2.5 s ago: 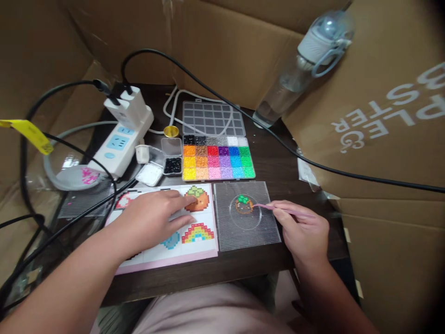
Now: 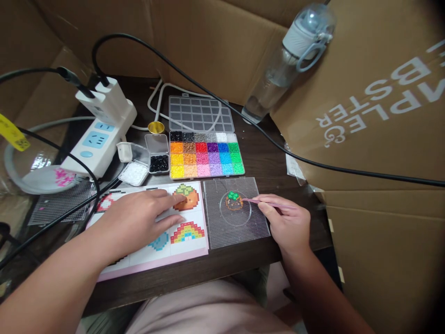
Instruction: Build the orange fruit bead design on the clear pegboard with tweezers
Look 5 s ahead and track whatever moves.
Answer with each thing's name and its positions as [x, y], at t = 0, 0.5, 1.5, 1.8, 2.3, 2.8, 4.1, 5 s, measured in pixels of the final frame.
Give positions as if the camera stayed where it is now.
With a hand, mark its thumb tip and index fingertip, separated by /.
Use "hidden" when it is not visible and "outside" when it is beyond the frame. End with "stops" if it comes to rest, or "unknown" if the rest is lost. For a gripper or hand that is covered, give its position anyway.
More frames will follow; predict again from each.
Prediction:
pink tweezers: [271, 203] [275, 202] [276, 200] [275, 198] [241, 150] [215, 148] [212, 152] [272, 194]
right hand: [259, 201]/[254, 200] [264, 200]/[260, 198] [265, 198]/[261, 198] [265, 196]/[260, 196] [232, 148]/[228, 151] [207, 150]/[204, 151] [204, 153]/[201, 154] [260, 192]/[256, 193]

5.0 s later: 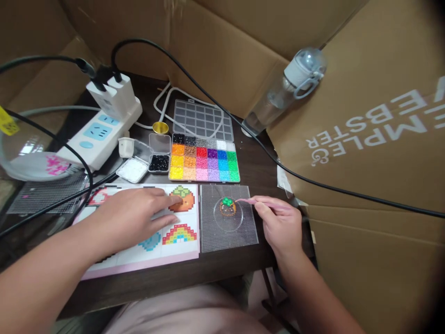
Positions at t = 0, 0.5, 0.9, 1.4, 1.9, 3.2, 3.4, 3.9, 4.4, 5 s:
pink tweezers: [264, 203] [262, 213] [261, 213] [271, 207] [284, 177] [228, 153] [229, 153] [248, 151] [254, 156] [254, 157]
right hand: [254, 200]/[250, 201] [253, 210]/[249, 211] [252, 209]/[248, 210] [265, 206]/[263, 205] [285, 178]/[287, 179] [223, 152]/[221, 156] [224, 152]/[223, 159] [243, 149]/[243, 150] [247, 151]/[248, 154] [247, 151]/[247, 157]

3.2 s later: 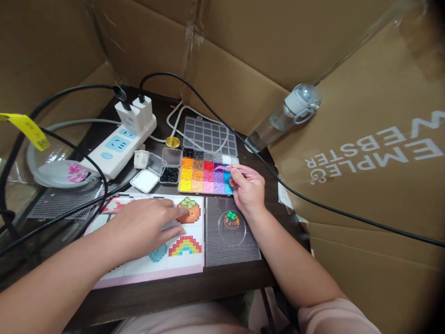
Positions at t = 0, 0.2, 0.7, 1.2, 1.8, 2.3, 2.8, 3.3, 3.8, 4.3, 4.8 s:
pink tweezers: [235, 169] [236, 169] [253, 169] [258, 173] [258, 174] [268, 170] [267, 170] [256, 166] [219, 170] stops
right hand: [230, 168]/[228, 171] [232, 167]/[230, 174] [249, 166]/[249, 167] [252, 168]/[252, 170] [252, 168]/[252, 173] [261, 164]/[261, 167] [260, 163]/[259, 166] [247, 162]/[245, 163] [213, 170]/[210, 171] [211, 172]/[208, 173] [210, 172]/[207, 174]

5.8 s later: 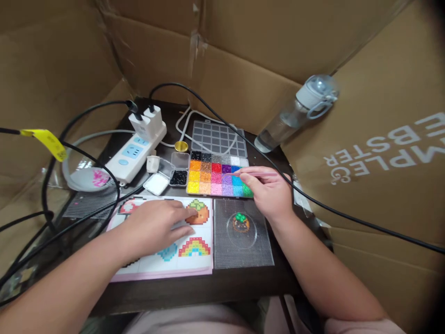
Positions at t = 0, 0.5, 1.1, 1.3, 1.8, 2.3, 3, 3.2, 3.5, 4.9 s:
pink tweezers: [254, 173] [276, 222] [277, 228] [277, 228] [278, 228] [272, 192] [228, 172] [227, 173] [228, 172] [284, 228]
right hand: [240, 173]/[237, 173] [268, 220]/[265, 220] [267, 225]/[263, 226] [267, 225]/[263, 226] [268, 225]/[264, 225] [261, 190]/[256, 192] [219, 172]/[216, 174] [218, 172]/[216, 174] [220, 172]/[218, 173] [276, 225]/[272, 226]

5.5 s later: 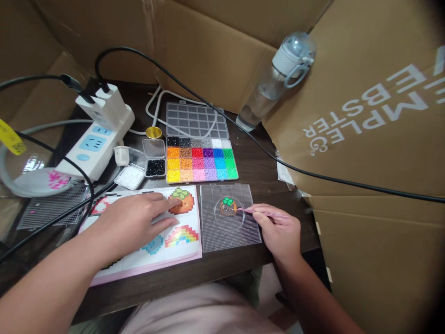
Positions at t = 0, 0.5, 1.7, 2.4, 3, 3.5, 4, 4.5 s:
pink tweezers: [262, 212] [262, 212] [216, 153] [205, 156] [204, 158] [225, 159] [263, 208] [262, 213]
left hand: [173, 216]/[178, 204] [173, 217]/[178, 203] [171, 218]/[177, 210] [171, 217]/[176, 212] [171, 217]/[178, 209] [171, 217]/[179, 209] [171, 216]/[178, 207] [172, 216]/[179, 205]
right hand: [253, 210]/[249, 211] [254, 211]/[249, 213] [207, 154]/[203, 156] [196, 158]/[193, 159] [194, 158]/[191, 160] [213, 158]/[209, 159] [255, 207]/[250, 209] [253, 212]/[249, 213]

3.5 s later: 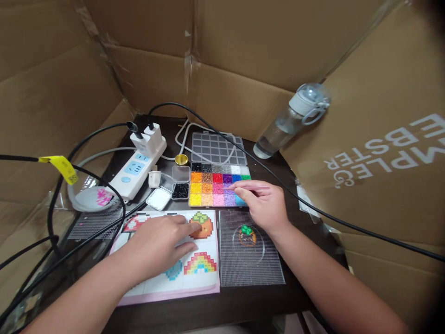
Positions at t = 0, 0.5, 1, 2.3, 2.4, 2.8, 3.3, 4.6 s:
pink tweezers: [247, 188] [287, 243] [286, 248] [285, 250] [285, 250] [286, 250] [295, 246] [287, 202]
right hand: [235, 186]/[231, 187] [277, 240]/[272, 242] [276, 245]/[271, 246] [276, 246]/[271, 249] [275, 246]/[271, 250] [277, 246]/[273, 248] [287, 244]/[287, 243] [276, 201]/[272, 198]

